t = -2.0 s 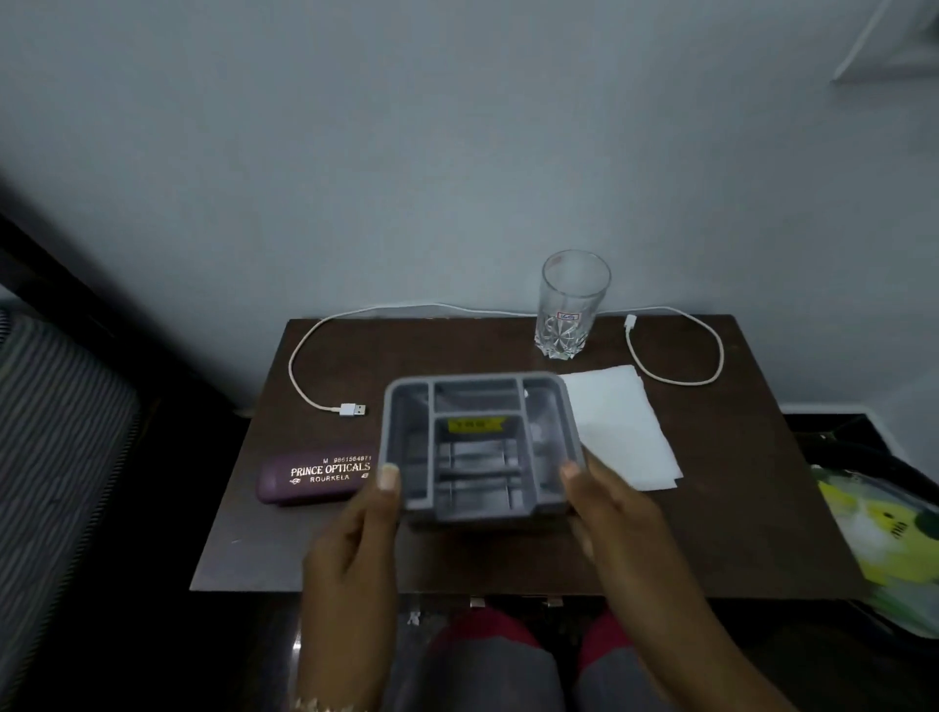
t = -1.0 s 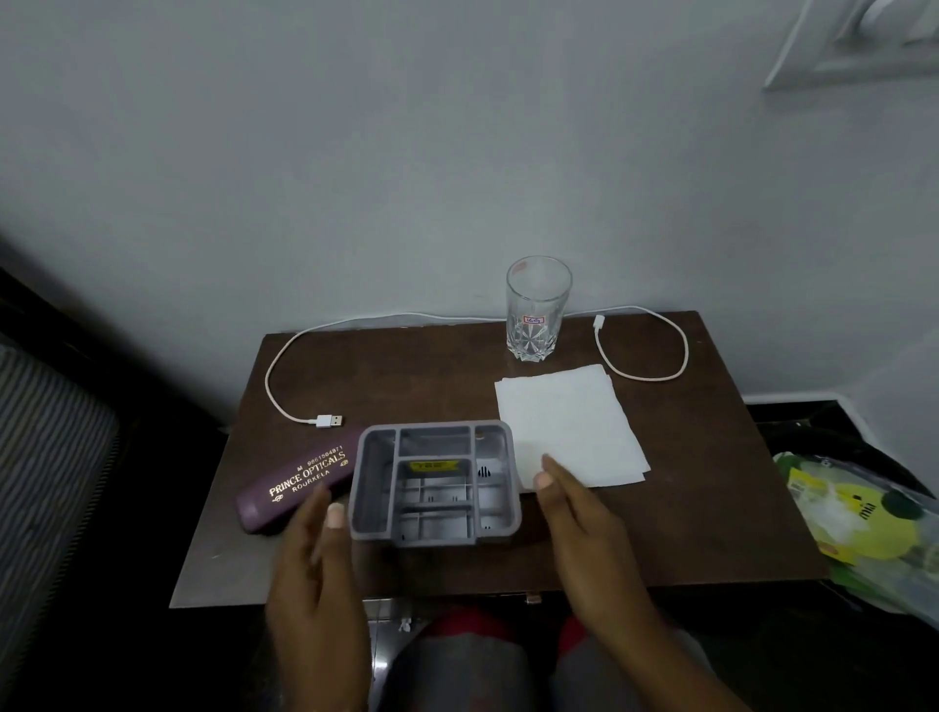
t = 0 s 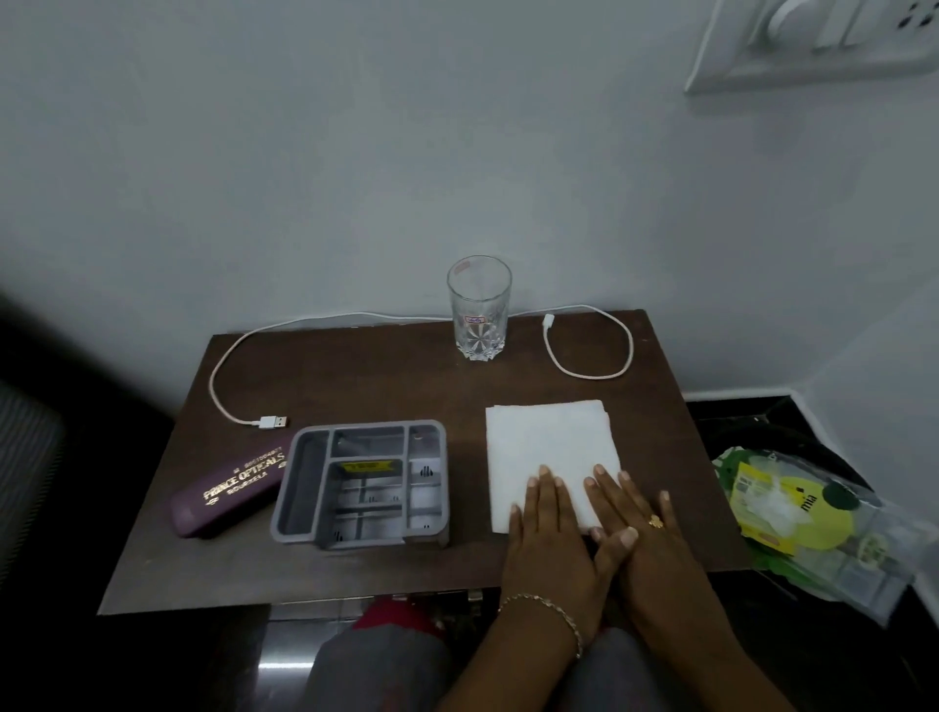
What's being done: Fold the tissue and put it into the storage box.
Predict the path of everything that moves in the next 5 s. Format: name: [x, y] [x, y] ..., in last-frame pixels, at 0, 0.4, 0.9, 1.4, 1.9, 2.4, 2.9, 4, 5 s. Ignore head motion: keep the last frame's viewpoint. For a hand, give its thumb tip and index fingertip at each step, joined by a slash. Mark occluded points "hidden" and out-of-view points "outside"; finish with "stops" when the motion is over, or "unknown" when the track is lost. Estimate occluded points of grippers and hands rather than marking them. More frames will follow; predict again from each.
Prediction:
grey plastic storage box: [364, 483] [364, 483] [364, 483] [364, 483] [364, 483] [387, 514] [356, 487] [341, 496] [341, 496]
purple glasses case: [235, 486] [235, 486] [218, 487] [313, 373] [324, 378] stops
white paper tissue: [553, 460] [546, 500] [546, 500] [546, 500] [546, 500] [546, 500] [546, 500] [546, 500] [572, 499]
left hand: [636, 536]/[552, 466] [194, 529]/[189, 503] [223, 527]/[222, 467] [292, 411]/[291, 354] [278, 409]/[251, 350] [386, 600]/[398, 417] [359, 555]/[357, 383] [503, 490]/[504, 472] [533, 451]/[525, 478]
right hand: [594, 534]/[590, 473] [242, 438]/[260, 381] [223, 473]/[214, 445] [322, 397]/[310, 343] [350, 345]/[365, 309] [578, 510]/[587, 461] [555, 516]/[563, 471] [606, 440]/[600, 431] [611, 459]/[620, 424]

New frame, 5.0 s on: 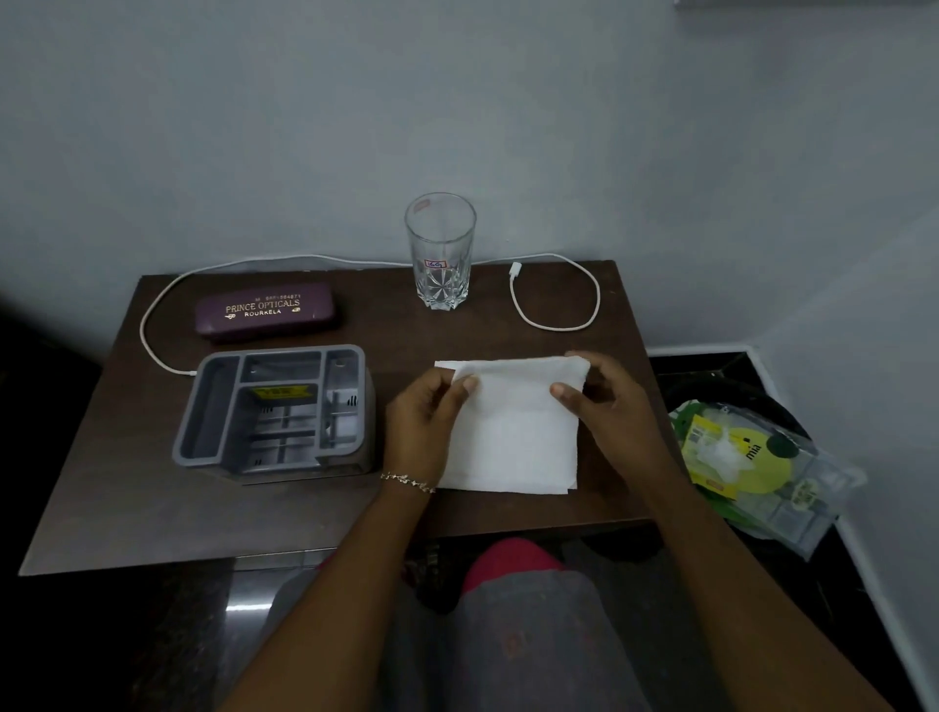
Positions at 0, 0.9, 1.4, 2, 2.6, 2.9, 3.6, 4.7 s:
white paper tissue: [514, 423] [532, 437] [531, 513] [280, 341] [256, 313] [270, 328] [269, 340] [271, 341]
left hand: [476, 377]/[469, 404] [470, 428]/[480, 413] [505, 391]/[540, 456] [242, 340]/[285, 321] [214, 288]/[216, 264] [231, 309]/[236, 284] [222, 340]/[198, 304] [542, 459]/[500, 386]
right hand: [553, 387]/[564, 353] [562, 432]/[555, 415] [570, 418]/[570, 454] [280, 423]/[279, 399] [264, 356]/[289, 330] [262, 356]/[289, 341] [338, 334]/[347, 311] [564, 377]/[560, 380]

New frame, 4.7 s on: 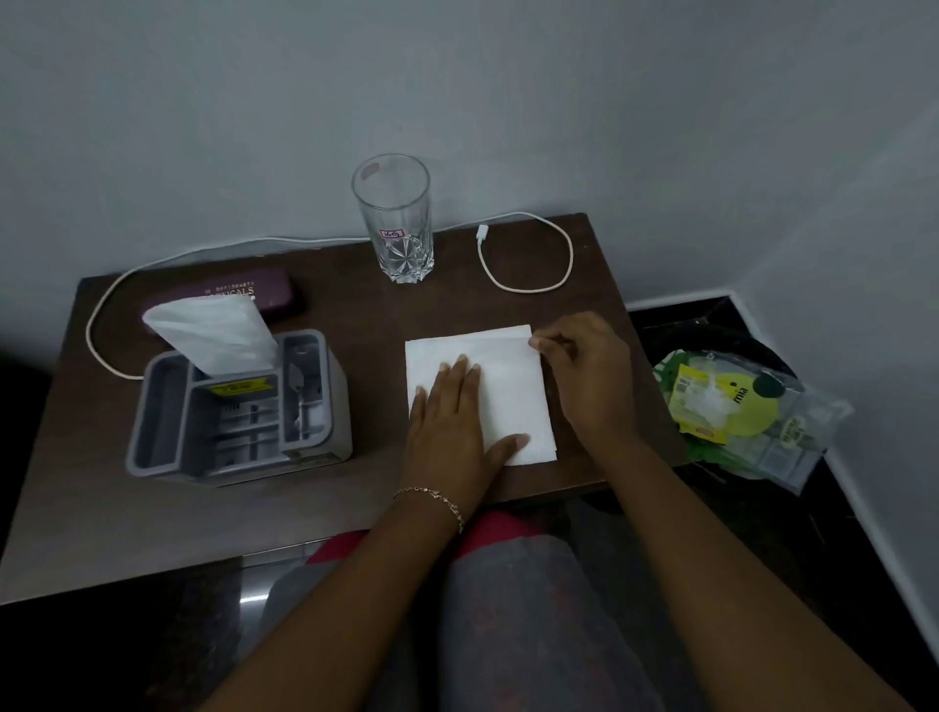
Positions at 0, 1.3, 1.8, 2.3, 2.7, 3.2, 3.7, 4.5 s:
white paper tissue: [491, 393] [487, 370] [494, 402] [486, 364] [487, 359] [443, 420] [218, 387] [228, 350]
left hand: [524, 427]/[475, 356] [445, 338]/[455, 343] [457, 416]/[428, 378] [491, 409]/[418, 338] [503, 413]/[434, 337] [364, 386]/[397, 383] [50, 366]/[78, 335] [144, 338]/[140, 303]
right hand: [540, 340]/[537, 343] [539, 360]/[512, 349] [532, 386]/[515, 372] [500, 394]/[472, 408] [487, 382]/[471, 413] [434, 400]/[407, 393] [234, 473]/[231, 466] [231, 401]/[244, 363]

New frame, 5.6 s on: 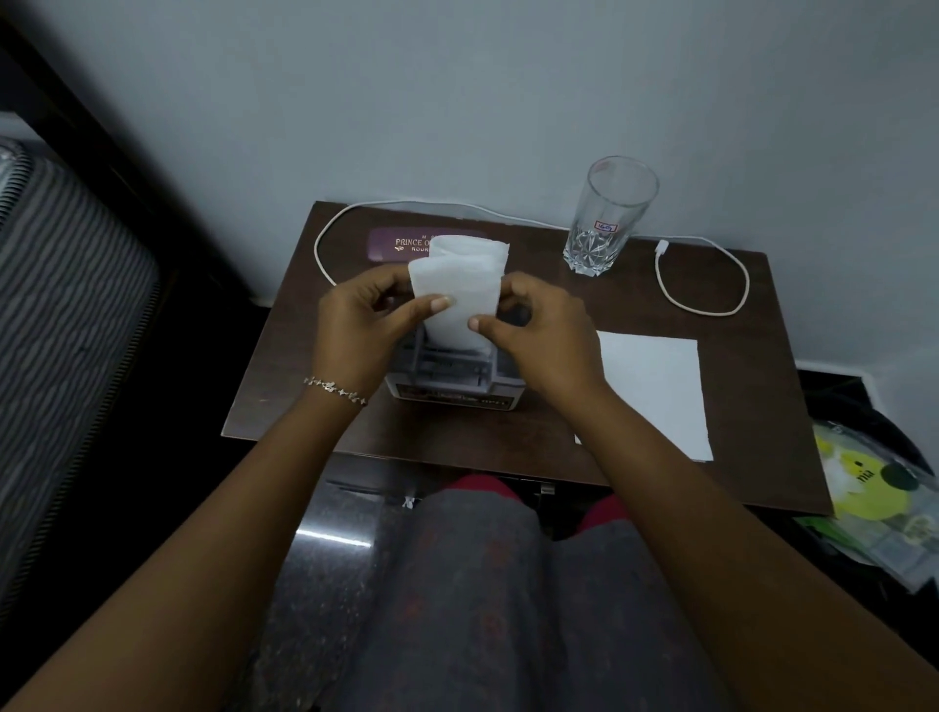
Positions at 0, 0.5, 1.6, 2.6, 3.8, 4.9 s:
white paper tissue: [456, 301] [463, 302] [478, 286] stops
white paper tissue: [650, 393] [650, 393] [650, 393] [656, 351] [634, 382] [666, 379]
left hand: [444, 300]/[434, 266] [440, 299]/[429, 288] [599, 418]/[585, 389] [631, 344]/[636, 343] [615, 417]/[580, 324] [714, 451]/[645, 349]
right hand: [470, 317]/[480, 297] [467, 312]/[488, 302] [690, 391]/[691, 388] [739, 351]/[684, 344] [656, 414]/[646, 380] [669, 383]/[646, 374]

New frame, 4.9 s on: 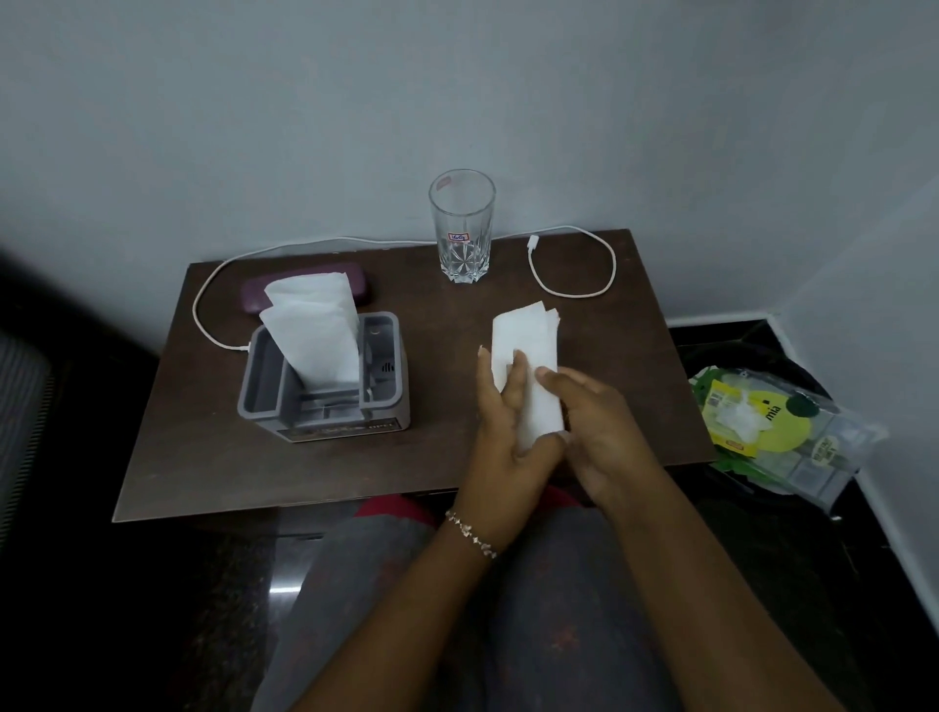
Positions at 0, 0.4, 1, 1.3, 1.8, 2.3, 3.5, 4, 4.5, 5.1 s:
grey plastic storage box: [326, 392] [326, 392] [326, 392] [326, 392] [326, 392] [326, 392] [326, 392] [332, 377] [271, 391] [234, 376]
white paper tissue: [528, 370] [426, 444] [251, 312] [265, 345] [287, 348] [288, 347] [308, 359] [206, 358] stops
left hand: [568, 431]/[504, 346] [397, 403]/[422, 389] [212, 294]/[212, 268] [237, 324]/[230, 314] [264, 321]/[254, 326] [270, 322]/[262, 307] [292, 353]/[284, 337] [245, 365]/[252, 343] [185, 388]/[187, 367] [100, 387]/[104, 366]
right hand: [536, 372]/[519, 368] [444, 436]/[432, 426] [297, 367]/[312, 343] [304, 383]/[322, 357] [322, 380]/[337, 351] [329, 365]/[337, 333] [322, 340]/[342, 346] [388, 340]/[392, 325] [331, 371]/[326, 341] [314, 344]/[319, 329]

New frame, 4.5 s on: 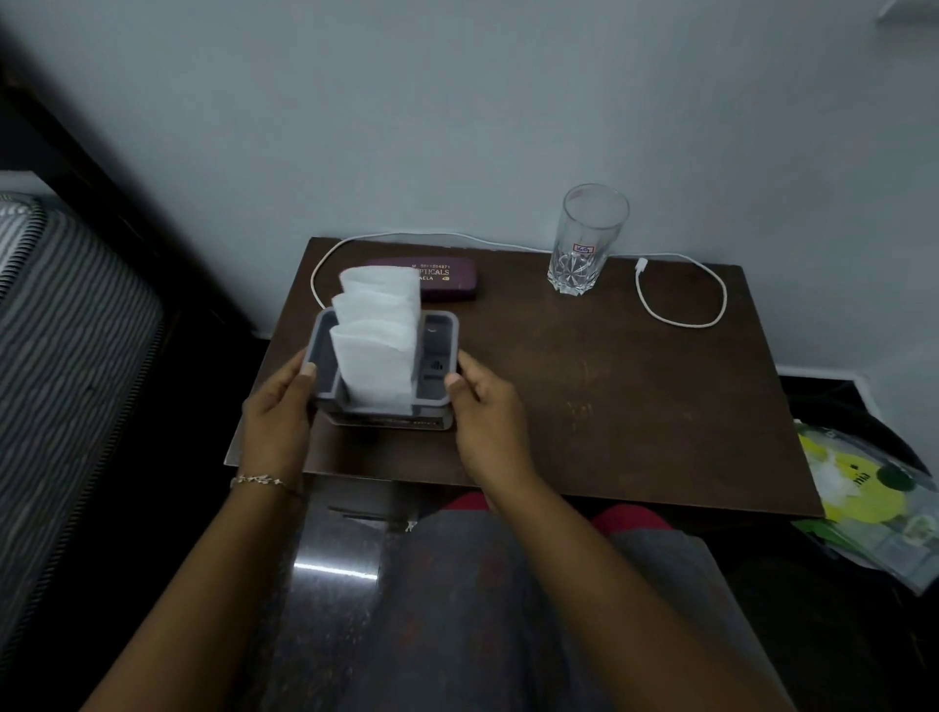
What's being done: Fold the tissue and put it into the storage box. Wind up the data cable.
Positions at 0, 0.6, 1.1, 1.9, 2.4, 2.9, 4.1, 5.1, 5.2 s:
grey plastic storage box: [384, 382] [351, 360] [351, 360] [351, 360] [351, 360] [351, 360] [442, 315] [436, 279] [436, 279]
purple glasses case: [431, 276] [431, 276] [431, 276] [430, 191] [617, 309] [615, 393] [600, 383] stops
left hand: [312, 365]/[312, 345] [251, 353]/[251, 333] [254, 243]/[277, 243] [377, 182]/[383, 185] [542, 310]/[530, 293] [549, 372]/[536, 364] [423, 369]/[384, 313] [494, 368]/[474, 337] [542, 381]/[523, 350]
right hand: [452, 374]/[447, 342] [438, 345]/[439, 330] [505, 301]/[501, 303] [483, 211]/[491, 207] [684, 315]/[685, 301] [661, 410]/[669, 394] [491, 352]/[495, 323] [631, 341]/[647, 310] [657, 375]/[683, 349]

